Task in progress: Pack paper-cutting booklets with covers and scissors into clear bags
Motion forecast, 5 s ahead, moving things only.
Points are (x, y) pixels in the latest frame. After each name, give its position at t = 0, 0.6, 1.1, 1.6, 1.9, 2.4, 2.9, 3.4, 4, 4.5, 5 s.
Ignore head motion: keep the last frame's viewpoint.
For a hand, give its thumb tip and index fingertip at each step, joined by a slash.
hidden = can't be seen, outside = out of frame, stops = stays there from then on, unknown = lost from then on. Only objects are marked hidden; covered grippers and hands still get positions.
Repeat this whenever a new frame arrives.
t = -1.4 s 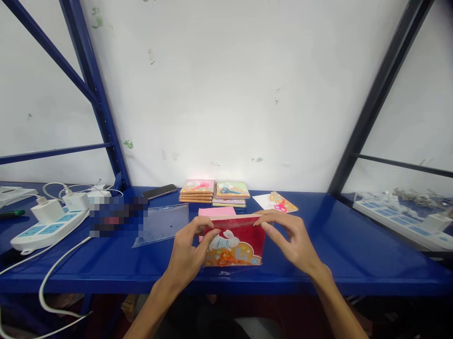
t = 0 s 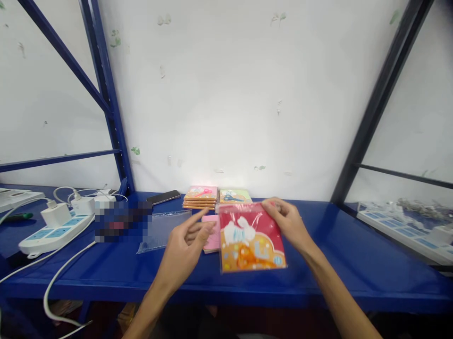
red rabbit booklet pack in clear bag: (251, 237) (236, 195) stops
pink-topped stack of paper-cutting sheets: (212, 233) (212, 233) (223, 230) (224, 232) (223, 235) (223, 236) (233, 237) (250, 230) (257, 236) stops
left hand: (210, 222)/(207, 209) (168, 232)/(166, 224) (225, 248)/(216, 231) (213, 226)/(217, 219) (195, 221)/(205, 216) (205, 233)/(207, 229) (219, 229)/(218, 228) (229, 242)/(226, 221) (234, 238)/(231, 229) (234, 240)/(230, 224) (235, 238)/(231, 223)
right hand: (262, 203)/(261, 210) (243, 186)/(245, 181) (231, 226)/(243, 234) (232, 230)/(246, 236) (232, 231)/(246, 236) (232, 233)/(246, 238) (233, 233)/(247, 239) (254, 214)/(245, 211) (278, 207)/(262, 210) (282, 212)/(284, 209) (280, 211)/(280, 203)

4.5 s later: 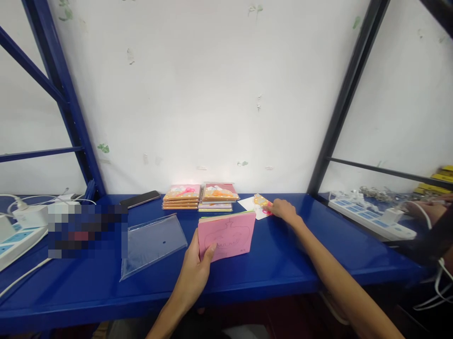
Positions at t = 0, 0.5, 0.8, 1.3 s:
printed cover card with pink scissors: (257, 206) (257, 207) (262, 204) (285, 202)
right hand: (264, 207)/(266, 203) (262, 205)/(262, 198) (266, 201)/(271, 194) (317, 198)/(307, 192)

